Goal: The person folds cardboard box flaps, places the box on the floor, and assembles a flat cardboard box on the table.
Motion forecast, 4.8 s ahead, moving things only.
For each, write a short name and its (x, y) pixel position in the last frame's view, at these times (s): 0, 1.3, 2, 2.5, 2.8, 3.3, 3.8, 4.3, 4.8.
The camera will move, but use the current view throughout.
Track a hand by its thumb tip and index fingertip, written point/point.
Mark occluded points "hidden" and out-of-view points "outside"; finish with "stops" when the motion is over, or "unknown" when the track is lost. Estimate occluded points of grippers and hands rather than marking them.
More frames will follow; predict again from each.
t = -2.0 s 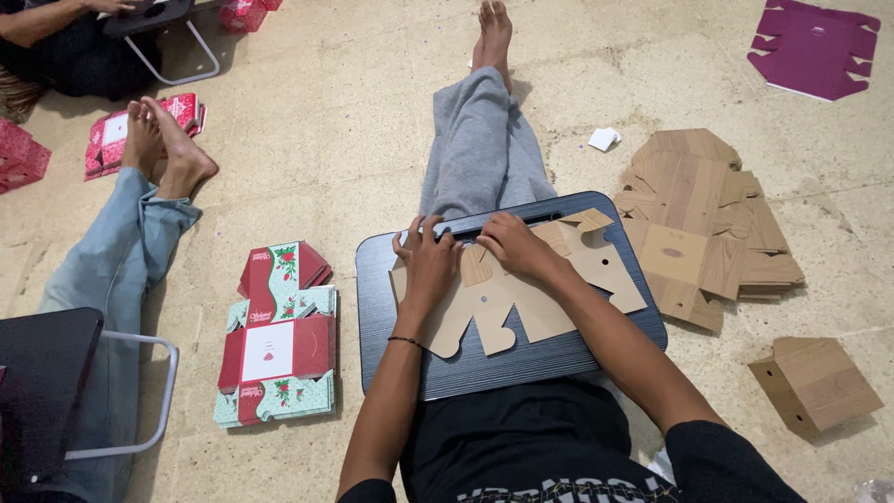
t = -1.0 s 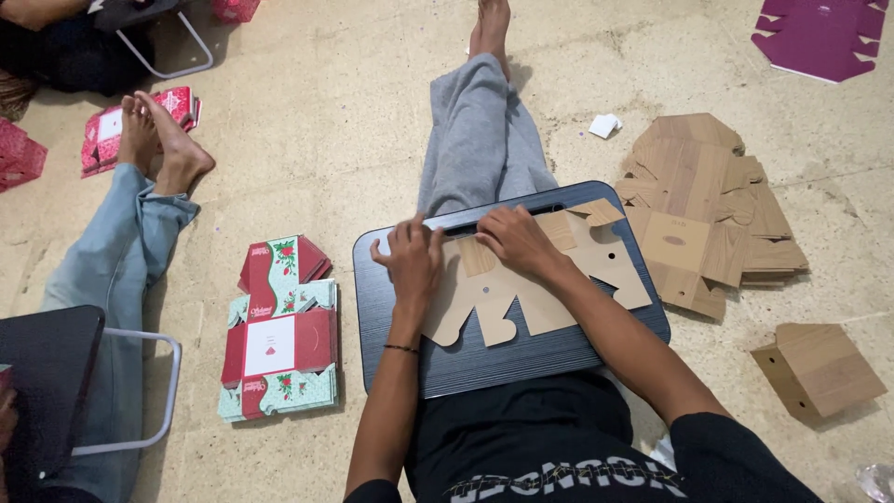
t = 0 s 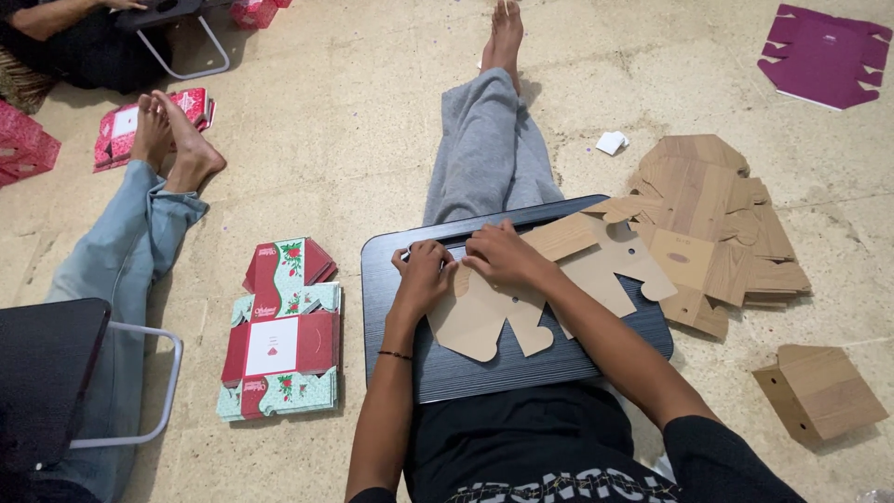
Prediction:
brown wood-patterned cardboard box: (542, 279) (550, 277) (551, 271) (527, 253) (524, 248) (545, 264) (540, 254) (534, 252) (531, 253)
left hand: (456, 263)/(453, 266) (451, 251)/(449, 258) (431, 238)/(442, 254) (409, 239)/(411, 246) (405, 241)/(404, 245) (462, 309)/(453, 284) (454, 302)/(449, 287) (447, 296)/(450, 297) (447, 298)/(450, 299)
right hand: (462, 261)/(472, 263) (463, 250)/(474, 252) (479, 230)/(466, 226) (461, 330)/(463, 290) (449, 300)/(448, 295) (459, 282)/(454, 269) (468, 294)/(452, 271) (459, 285)/(468, 289) (466, 285)/(469, 289)

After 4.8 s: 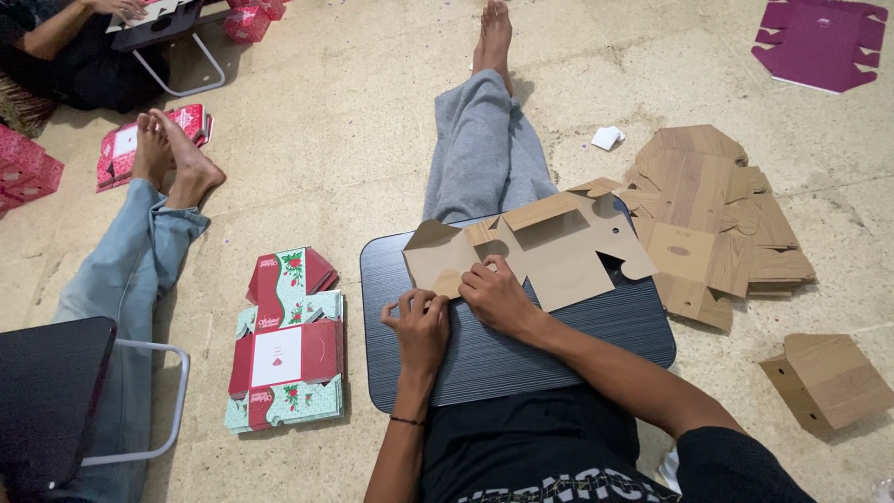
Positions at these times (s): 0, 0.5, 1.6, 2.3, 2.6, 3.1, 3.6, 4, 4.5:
brown wood-patterned cardboard box: (525, 253) (524, 253) (490, 266) (492, 268) (488, 265) (488, 265) (488, 266) (472, 261) (470, 280)
left hand: (443, 301)/(446, 302) (447, 302)/(450, 306) (396, 307)/(399, 304) (451, 299)/(454, 298) (453, 303)/(458, 305) (454, 306)/(460, 309) (450, 306)/(460, 308) (437, 302)/(443, 306) (472, 306)/(468, 288)
right hand: (462, 287)/(465, 292) (456, 291)/(459, 292) (465, 298)/(456, 292) (467, 305)/(457, 285) (465, 299)/(472, 298) (469, 304)/(472, 301) (471, 312)/(469, 303) (508, 304)/(499, 299) (483, 278)/(481, 268)

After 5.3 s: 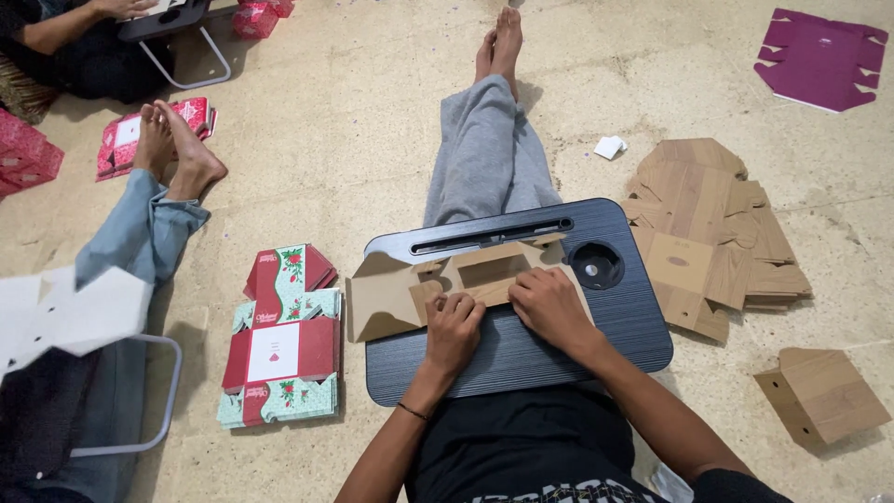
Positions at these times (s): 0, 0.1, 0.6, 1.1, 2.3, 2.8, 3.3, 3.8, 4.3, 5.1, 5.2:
brown wood-patterned cardboard box: (467, 282) (466, 283) (462, 279) (460, 278) (457, 274) (460, 262) (460, 254) (488, 272) (490, 273) (488, 286) (490, 284)
left hand: (475, 306)/(484, 308) (474, 305)/(482, 307) (474, 305)/(482, 308) (471, 305)/(479, 309) (460, 299)/(471, 303) (428, 306)/(435, 296) (393, 290)/(362, 271) (446, 294)/(434, 275) (458, 300)/(462, 300) (492, 310)/(495, 303) (496, 313)/(508, 303)
right hand: (511, 301)/(513, 297) (512, 299)/(513, 298) (521, 304)/(519, 300) (569, 302)/(558, 285) (537, 324)/(539, 323) (533, 322)/(530, 324) (548, 305)/(543, 299) (582, 303)/(577, 291) (536, 288)/(539, 269) (518, 301)/(512, 308) (514, 304)/(512, 311)

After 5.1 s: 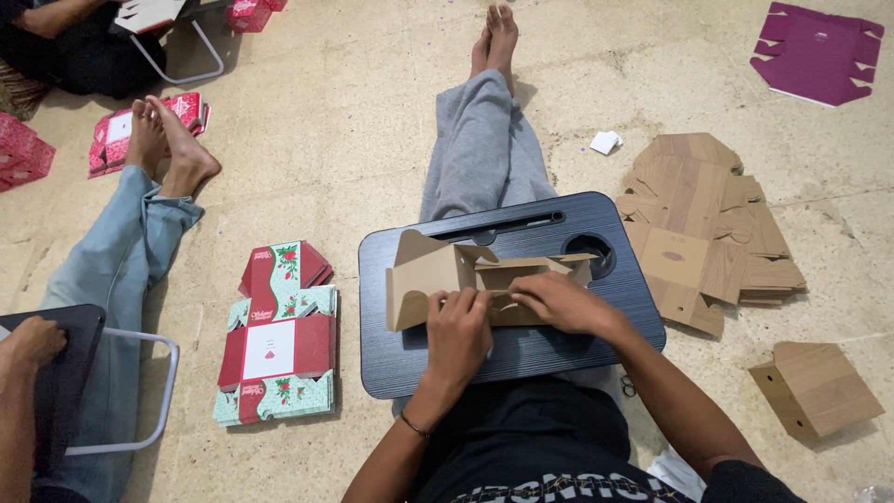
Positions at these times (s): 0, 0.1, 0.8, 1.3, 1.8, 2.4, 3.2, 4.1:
brown wood-patterned cardboard box: (483, 281) (485, 280) (486, 276) (477, 274) (477, 275) (456, 261) (484, 277) (489, 279)
left hand: (487, 305)/(491, 298) (492, 308)/(503, 298) (505, 305)/(509, 308) (492, 297)/(494, 297) (501, 307)/(511, 305) (422, 295)/(433, 292) (427, 298)/(442, 274) (472, 346)/(472, 340)
right hand: (513, 296)/(507, 303) (509, 300)/(508, 306) (529, 303)/(522, 310) (567, 304)/(558, 300) (530, 300)/(512, 286) (523, 331)/(517, 304) (499, 324)/(496, 316) (493, 335)/(522, 336)

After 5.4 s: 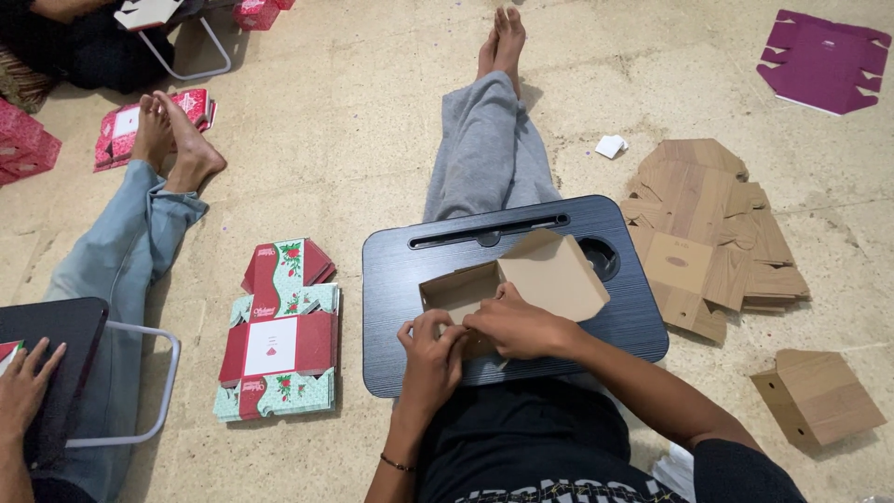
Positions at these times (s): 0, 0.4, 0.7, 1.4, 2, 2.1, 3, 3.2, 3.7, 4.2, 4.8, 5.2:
brown wood-patterned cardboard box: (508, 291) (515, 297) (514, 297) (510, 286) (507, 275) (506, 275) (503, 268) (504, 268) (504, 272) (493, 289) stops
left hand: (462, 339)/(464, 332) (470, 339)/(475, 334) (467, 341)/(470, 338) (464, 348)/(482, 329) (484, 337)/(488, 332) (487, 337)/(490, 332) (491, 328)/(503, 316) (490, 329)/(505, 314) (494, 350)/(491, 333) (433, 269)/(413, 258) (436, 280)/(434, 269) (449, 293)/(448, 292)
right hand: (494, 331)/(483, 340) (512, 385)/(509, 353) (547, 418)/(518, 357) (532, 305)/(528, 300) (514, 319)/(503, 316) (510, 320)/(502, 318) (505, 327)/(498, 308) (505, 328)/(499, 309) (514, 333)/(522, 311) (524, 239)/(525, 226) (521, 248)/(515, 240) (527, 264)/(513, 246)

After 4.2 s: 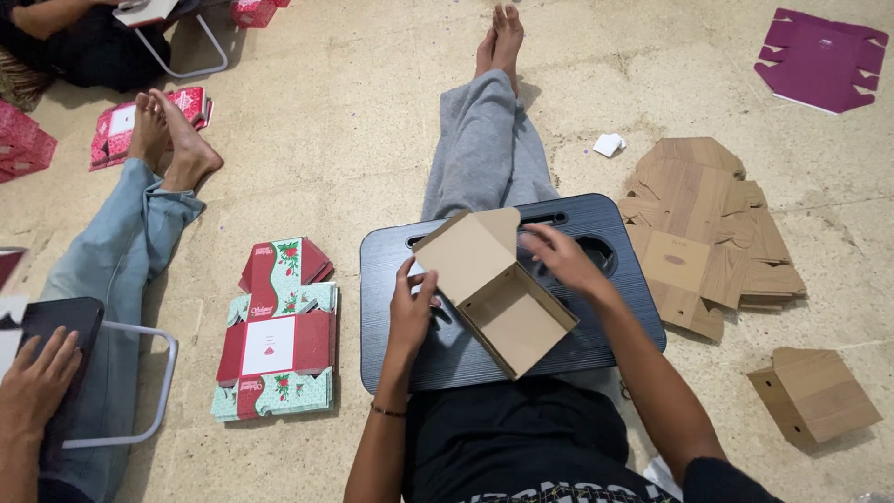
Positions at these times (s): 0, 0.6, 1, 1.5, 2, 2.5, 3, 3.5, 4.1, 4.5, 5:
left hand: (432, 270)/(411, 259) (435, 282)/(432, 270) (447, 295)/(447, 293) (441, 301)/(441, 293) (446, 303)/(445, 295) (442, 301)/(444, 298) (439, 299)/(441, 300) (437, 297)/(441, 300) (441, 303)/(437, 308) stops
right hand: (523, 240)/(524, 227) (520, 249)/(514, 242) (526, 265)/(512, 248) (522, 281)/(512, 255) (516, 278)/(511, 254) (528, 270)/(519, 248) (520, 273)/(514, 249) (520, 270)/(515, 251) (547, 283)/(536, 261) (530, 280)/(532, 294) (528, 278)/(531, 298)

